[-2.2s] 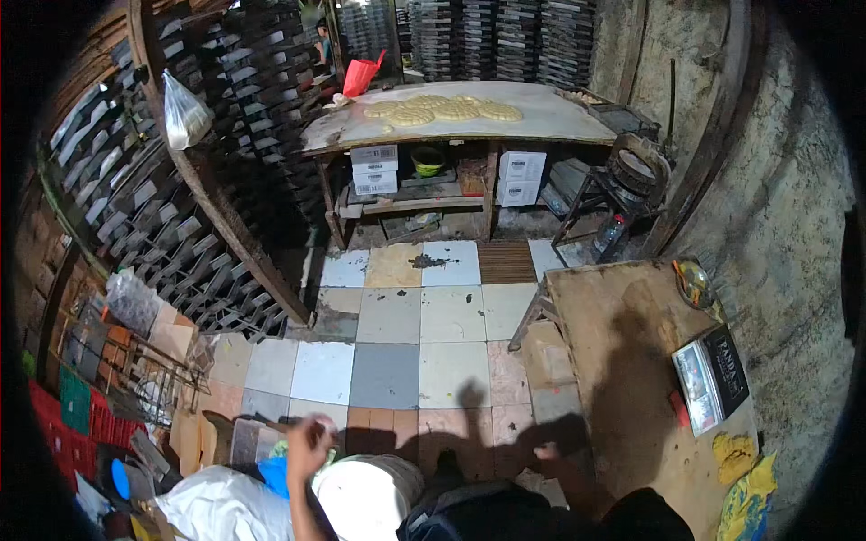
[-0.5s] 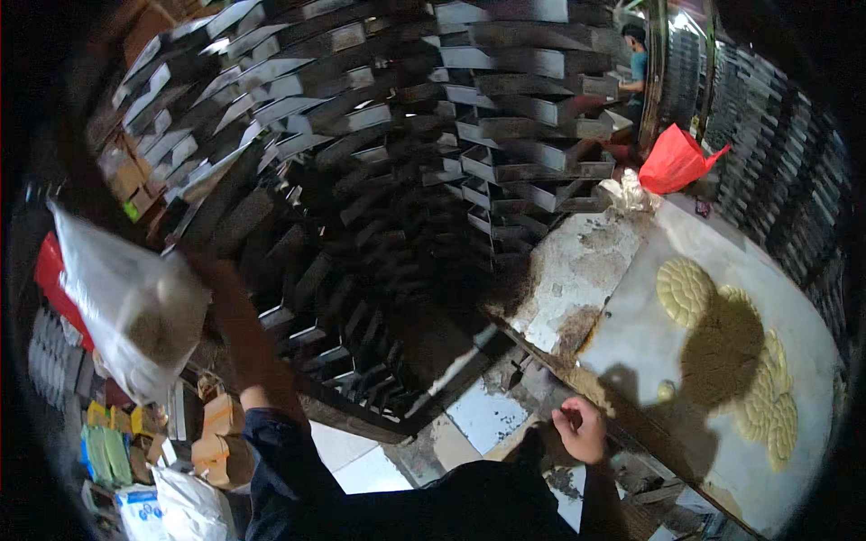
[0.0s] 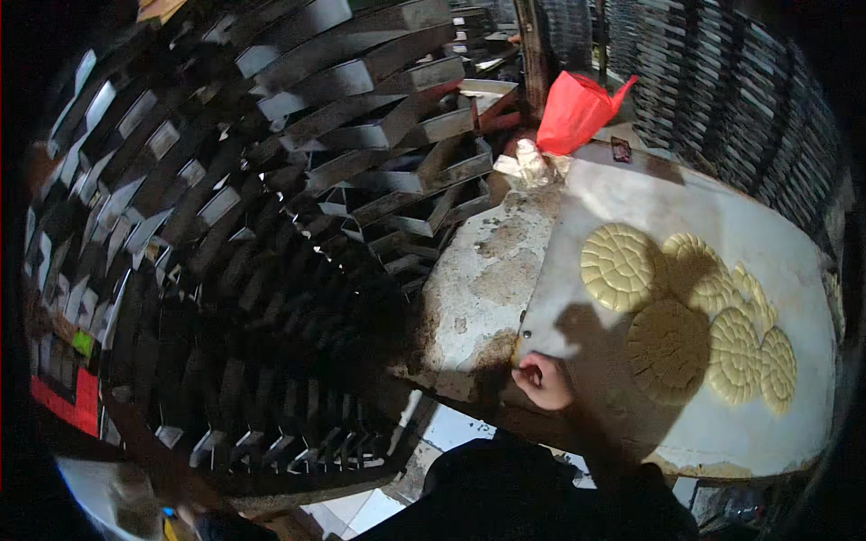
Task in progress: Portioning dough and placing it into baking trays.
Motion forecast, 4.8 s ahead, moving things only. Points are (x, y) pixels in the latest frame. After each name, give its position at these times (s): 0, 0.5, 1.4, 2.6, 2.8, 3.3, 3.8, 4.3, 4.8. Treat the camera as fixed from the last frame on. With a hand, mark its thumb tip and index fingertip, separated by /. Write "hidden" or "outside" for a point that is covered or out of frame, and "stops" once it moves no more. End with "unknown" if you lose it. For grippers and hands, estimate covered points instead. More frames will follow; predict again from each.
dark metal baking tray: hidden (189, 294) (474, 338) (496, 316) stops
dough ball: hidden hidden hidden hidden hidden hidden (583, 385) (597, 377) (604, 405)
dough ball: hidden hidden hidden hidden hidden hidden (707, 430) (683, 423) (678, 440)
left hand: (124, 390)/(102, 381) (239, 443)/(247, 442) (445, 418)/(425, 410) (617, 370)/(600, 366) (589, 401)/(570, 388) (625, 456)/(611, 453) (589, 392)/(584, 384) (601, 389)/(600, 377) (606, 398)/(608, 394)
right hand: (514, 375)/(525, 373) (402, 426)/(408, 390) (584, 399)/(604, 375) (680, 471)/(681, 469) (675, 486)/(678, 484) (644, 462)/(660, 447) (694, 433)/(700, 428) (677, 426)/(682, 419) (673, 438)/(680, 430)

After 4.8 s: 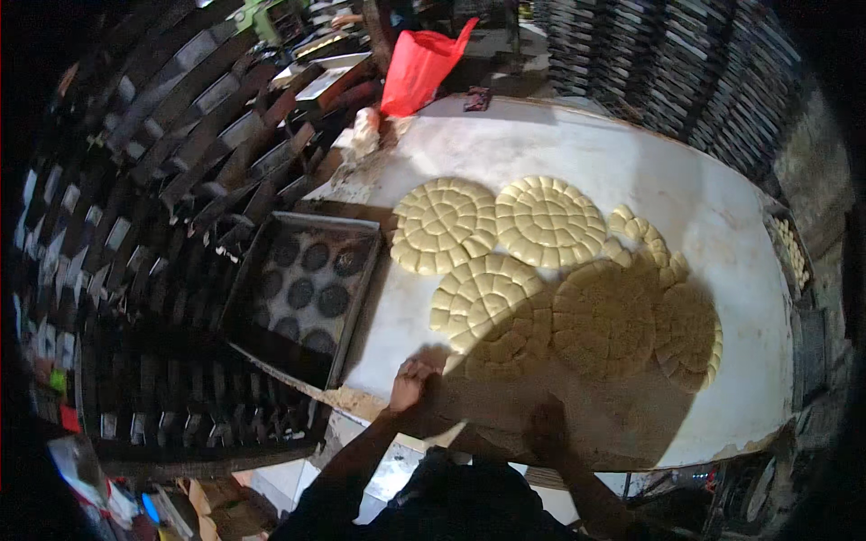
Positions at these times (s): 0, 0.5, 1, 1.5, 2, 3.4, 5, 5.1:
dough ball: (418, 376) (403, 399) (306, 349) stops
dough ball: (547, 417) (579, 418) (329, 353) stops
dough ball: hidden hidden hidden hidden hidden (449, 369) (313, 326) (311, 332)
dough ball: hidden hidden hidden hidden hidden (529, 413) (334, 326) (334, 326)
left hand: (424, 367)/(427, 363) (416, 402)/(419, 385) (314, 362)/(316, 336) (469, 358)/(459, 342) (457, 356)/(464, 362) (453, 374)/(448, 364) (322, 342)/(321, 322) (322, 339)/(318, 318)
right hand: (534, 414)/(545, 405) (559, 415)/(568, 415) (321, 368)/(323, 352) (479, 370)/(477, 366) (477, 368)/(468, 367) (514, 419)/(524, 403) (366, 360)/(369, 346) (382, 370)/(385, 356)

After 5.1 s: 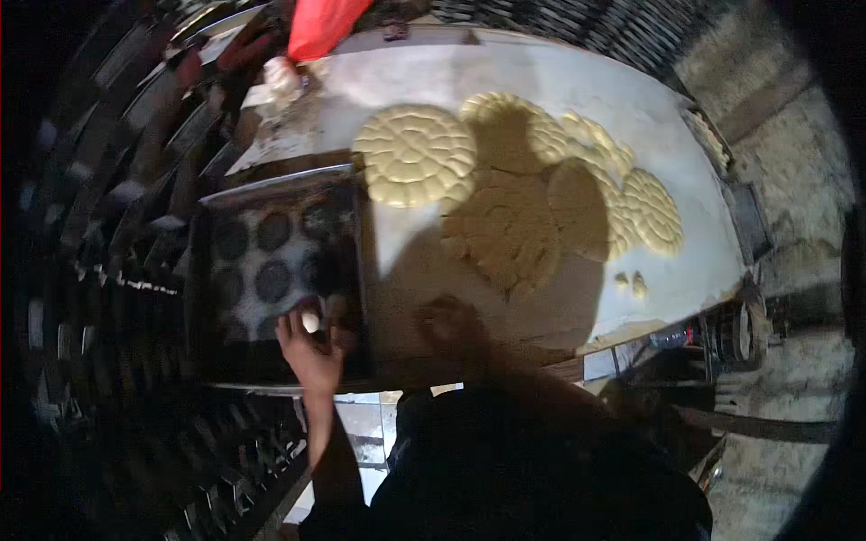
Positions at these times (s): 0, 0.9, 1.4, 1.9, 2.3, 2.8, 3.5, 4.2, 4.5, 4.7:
dough ball: hidden hidden (481, 373) (409, 305) (423, 324) (412, 292) (462, 308) hidden hidden hidden
dough ball: hidden hidden (528, 355) (586, 295) (570, 298) (573, 286) (635, 297) (571, 289) (594, 286) (579, 304)
left hand: (334, 324)/(320, 301) (516, 298)/(526, 300) (494, 373)/(482, 364) (431, 311)/(418, 294) (454, 318)/(443, 308) (416, 289)/(415, 286) (476, 308)/(469, 300) (571, 294)/(565, 293) (525, 286)/(515, 270) (456, 292)/(446, 269)
right hand: (423, 326)/(418, 310) (526, 292)/(516, 297) (525, 367)/(535, 353) (567, 304)/(569, 293) (559, 316)/(555, 305) (560, 289)/(562, 277) (623, 286)/(625, 288) (571, 289)/(563, 292) (584, 288)/(586, 290) (567, 305)/(571, 303)

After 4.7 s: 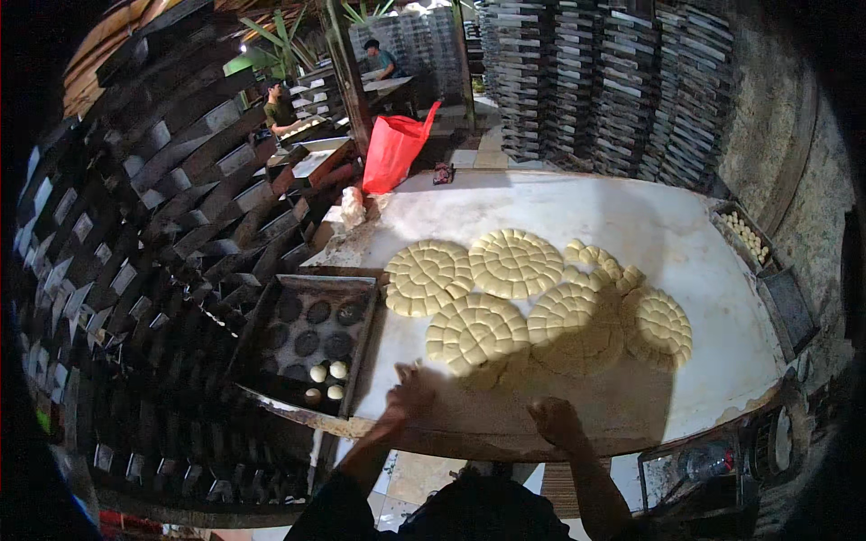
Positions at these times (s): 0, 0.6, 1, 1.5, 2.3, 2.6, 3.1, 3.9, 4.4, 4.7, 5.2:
dough ball: hidden hidden hidden (434, 398) (421, 397) (442, 421) (423, 416) (394, 406) (390, 392) (390, 419) (399, 427)
dough ball: (547, 413) (537, 411) (530, 409) (523, 408) (560, 404) (551, 427) (557, 424) (567, 420) (548, 403) (549, 420) (579, 428)
left hand: (445, 389)/(441, 370) (434, 450)/(439, 440) (471, 413)/(474, 399) (441, 399)/(434, 388) (433, 399)/(432, 391) (453, 422)/(455, 417) (435, 447)/(435, 434) (408, 411)/(406, 400) (401, 395)/(399, 386) (390, 409)/(396, 411) (407, 432)/(411, 419)
right hand: (531, 410)/(541, 411) (443, 452)/(444, 443) (522, 395)/(531, 397) (518, 431)/(523, 419) (542, 408)/(545, 400) (538, 429)/(540, 419) (433, 446)/(447, 433) (538, 417)/(541, 408) (533, 408)/(537, 398) (529, 428)/(534, 411) (560, 429)/(565, 424)

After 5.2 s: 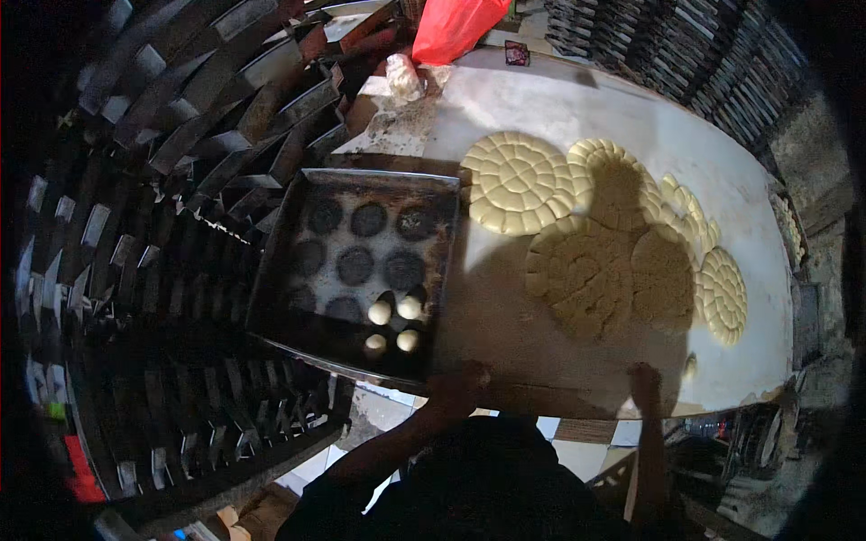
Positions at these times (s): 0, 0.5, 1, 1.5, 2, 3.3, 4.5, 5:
dough ball: (472, 377) (380, 275) stops
dough ball: (643, 379) (416, 272) stops
dough ball: hidden hidden hidden (478, 272) (503, 390) (473, 317) hidden hidden
dough ball: hidden hidden hidden hidden (534, 391) (625, 355) hidden hidden
left hand: (484, 385)/(485, 366) (385, 290)/(385, 265) (533, 262)/(518, 259) (473, 286)/(467, 271) (509, 391)/(498, 371) (482, 319)/(478, 308) (474, 388)/(476, 372) (493, 387)/(499, 373)
right hand: (625, 376)/(629, 371) (411, 291)/(409, 270) (596, 374)/(602, 372) (591, 367)/(597, 363) (520, 403)/(514, 392) (606, 368)/(610, 351) (479, 374)/(479, 376) (516, 305)/(526, 300)

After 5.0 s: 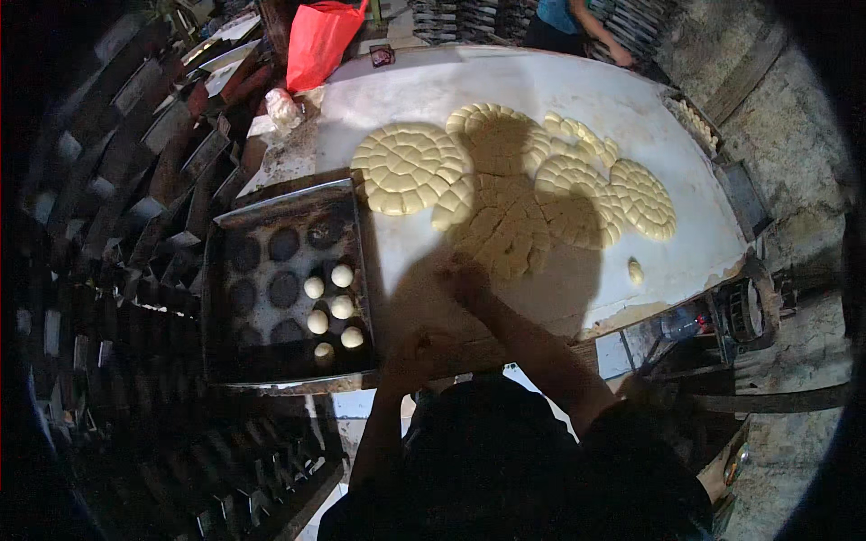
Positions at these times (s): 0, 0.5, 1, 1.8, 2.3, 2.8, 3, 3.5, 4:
dough ball: hidden hidden (434, 335) (415, 305) (311, 259) stops
dough ball: hidden hidden (576, 304) (553, 277) (455, 264) (334, 249) stops
left hand: (444, 354)/(445, 340) (509, 324)/(506, 318) (453, 332)/(434, 312) (413, 297)/(415, 296) (321, 272)/(308, 245) (183, 230)/(179, 221) (344, 254)/(332, 236) (545, 297)/(530, 289) (543, 268)/(539, 264)
right hand: (439, 276)/(448, 269) (501, 318)/(500, 313) (557, 317)/(563, 309) (536, 281)/(537, 274) (435, 278)/(435, 258) (372, 306)/(369, 296) (458, 310)/(458, 302) (522, 246)/(529, 246) (537, 262)/(526, 256)

